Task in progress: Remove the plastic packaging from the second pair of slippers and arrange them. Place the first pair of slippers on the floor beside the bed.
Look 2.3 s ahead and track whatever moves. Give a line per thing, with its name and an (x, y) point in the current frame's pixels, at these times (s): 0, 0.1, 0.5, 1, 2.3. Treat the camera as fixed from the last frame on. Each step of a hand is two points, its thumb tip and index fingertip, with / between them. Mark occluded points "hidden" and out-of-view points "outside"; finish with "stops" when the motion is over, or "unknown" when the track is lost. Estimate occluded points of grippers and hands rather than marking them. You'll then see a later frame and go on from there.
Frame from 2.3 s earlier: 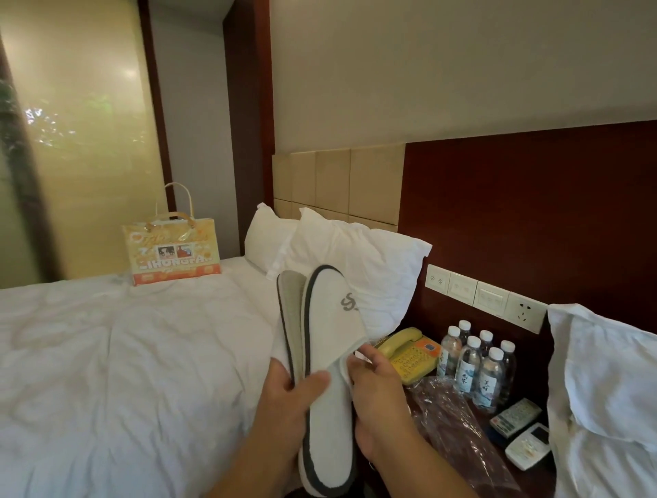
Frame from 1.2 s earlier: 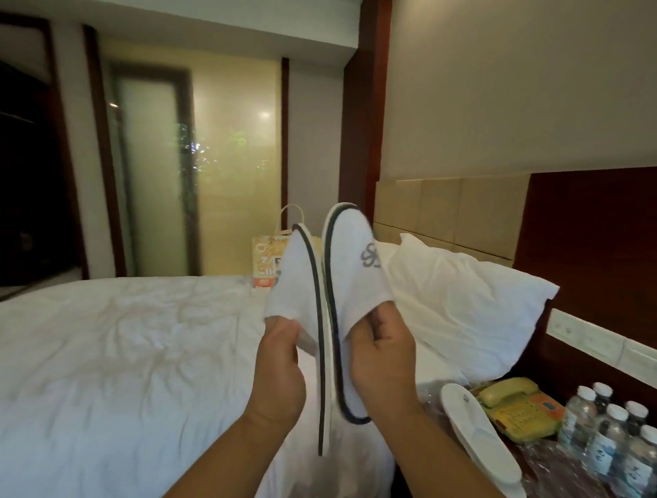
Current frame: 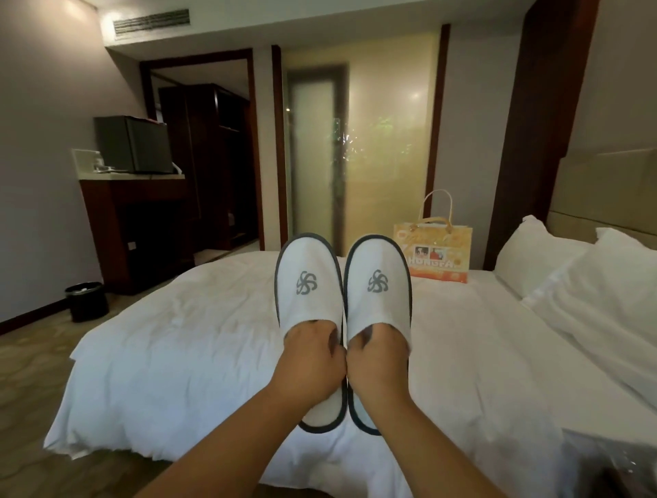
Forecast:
white slipper with dark trim: (311, 331) (296, 324) (270, 339) (254, 419) outside
white slipper with dark trim: (378, 331) (357, 330) (312, 360) (289, 414) outside
left hand: (330, 340)/(327, 354) (329, 343)/(312, 351) (296, 360)/(283, 358) (264, 413)/(275, 419) outside
right hand: (362, 334)/(358, 337) (346, 340)/(344, 349) (288, 379)/(286, 375) (284, 409)/(277, 388) outside

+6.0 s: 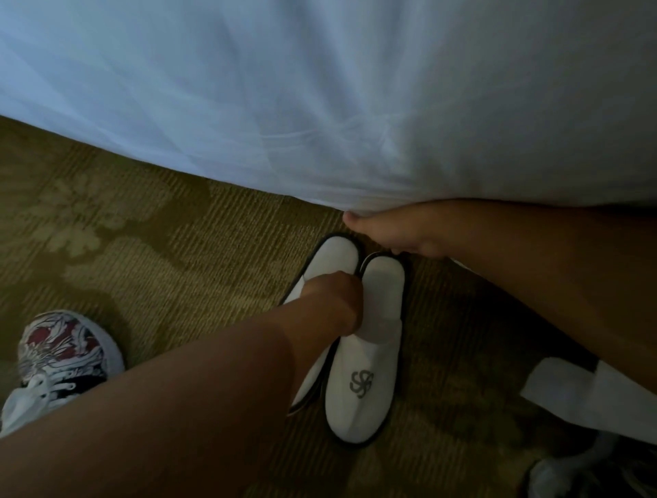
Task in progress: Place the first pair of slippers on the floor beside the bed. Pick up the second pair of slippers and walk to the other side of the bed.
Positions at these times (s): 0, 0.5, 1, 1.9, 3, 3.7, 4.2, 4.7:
white slipper with dark trim: hidden hidden (328, 310) (324, 317) (326, 324) (341, 397) stops
white slipper with dark trim: hidden hidden (384, 344) (383, 342) (383, 344) (417, 411) stops

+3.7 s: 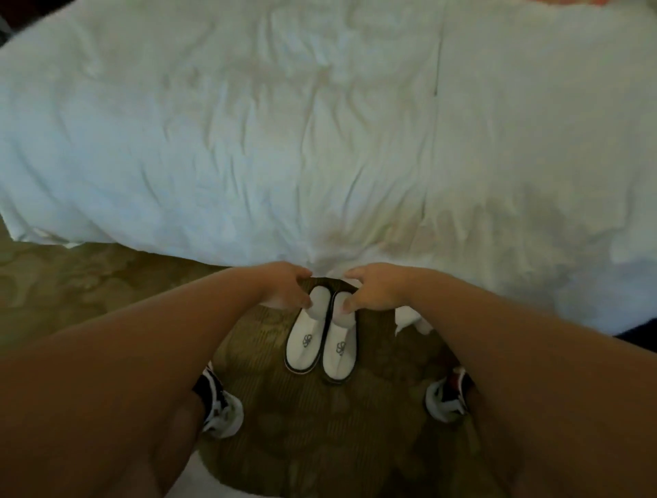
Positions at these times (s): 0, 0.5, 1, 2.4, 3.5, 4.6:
left hand: (315, 305)/(309, 268) (357, 334)/(333, 241) unknown
right hand: (336, 306)/(343, 269) (382, 370)/(406, 279) unknown

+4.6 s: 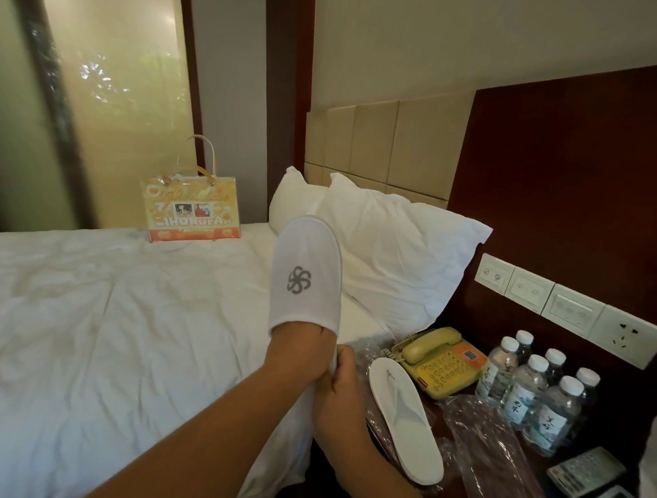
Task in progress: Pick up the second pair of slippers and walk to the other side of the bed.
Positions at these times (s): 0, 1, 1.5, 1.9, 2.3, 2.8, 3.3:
all-white slipper with logo: (305, 318) (307, 303) (290, 339) (285, 325) (227, 275) outside outside
all-white slipper with logo: (406, 420) (406, 420) (398, 416) (385, 344) (340, 247) outside hidden
left hand: (320, 329)/(323, 335) (325, 296)/(327, 301) (307, 327)/(304, 316) (303, 314)/(300, 309) (244, 266)/(246, 268) (4, 145)/(28, 129) outside
right hand: (320, 361)/(318, 361) (376, 319)/(373, 325) (386, 395)/(399, 404) (377, 343)/(390, 356) (324, 260)/(322, 260) (156, 121)/(105, 76) outside

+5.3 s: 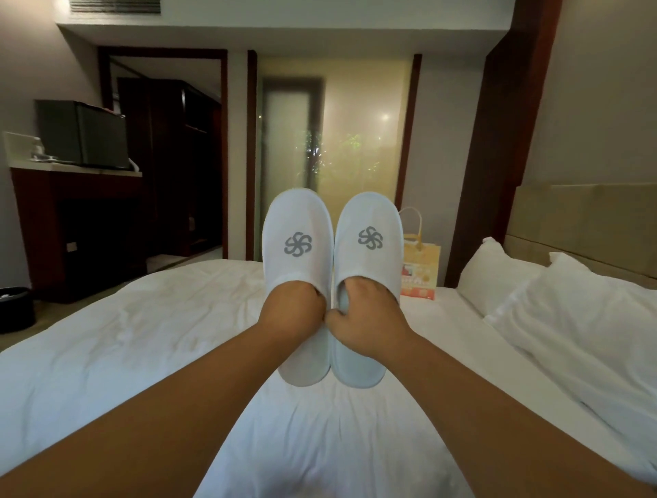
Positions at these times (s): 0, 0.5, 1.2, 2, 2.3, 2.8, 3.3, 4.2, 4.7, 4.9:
all-white slipper with logo: (299, 287) (262, 239) (155, 116) (24, 72) outside outside outside (41, 119) (98, 134) (114, 139)
all-white slipper with logo: (365, 289) (304, 230) (190, 101) (28, 36) outside outside outside (48, 102) (105, 120) (121, 125)
left hand: (308, 288)/(309, 305) (272, 245)/(275, 252) (107, 60)/(112, 63) outside outside outside outside (20, 103)/(26, 107) (87, 122)/(92, 125) (102, 126)/(107, 129)
right hand: (329, 310)/(341, 295) (280, 248)/(290, 238) (174, 116)/(177, 106) (27, 57)/(24, 46) outside outside outside (40, 106)/(41, 105) (101, 126)/(97, 125) (118, 131)/(112, 128)

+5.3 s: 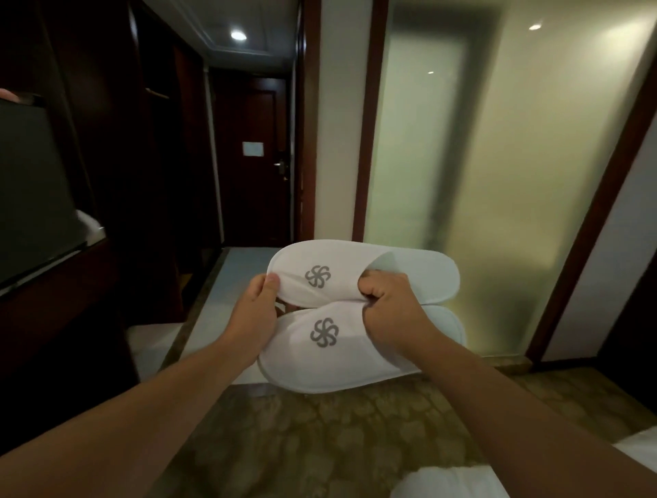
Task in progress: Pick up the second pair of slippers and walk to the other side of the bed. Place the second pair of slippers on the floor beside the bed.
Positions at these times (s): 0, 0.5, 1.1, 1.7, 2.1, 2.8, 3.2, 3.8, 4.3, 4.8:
all-white slipper with logo: (359, 344) (406, 279) (438, 253) (485, 255) (536, 284) (565, 327) (546, 338) (526, 416) (520, 464) (518, 472)
all-white slipper with logo: (362, 275) (417, 237) (448, 227) (506, 236) (564, 269) (592, 323) (572, 339) (545, 416) (539, 463) (535, 468)
left hand: (272, 274)/(286, 279) (356, 229)/(371, 241) (405, 220)/(416, 230) (474, 225)/(481, 238) (533, 254)/(538, 268) (555, 311)/(574, 306) (527, 329)/(556, 330) (510, 406)/(531, 403) (519, 459)/(540, 451) (530, 478)/(537, 482)
right hand: (360, 302)/(354, 304) (413, 253)/(413, 255) (445, 238)/(440, 233) (493, 241)/(494, 240) (546, 267)/(547, 267) (582, 328)/(578, 325) (555, 339)/(556, 334) (533, 418)/(533, 412) (529, 465)/(532, 465) (559, 478)/(565, 491)

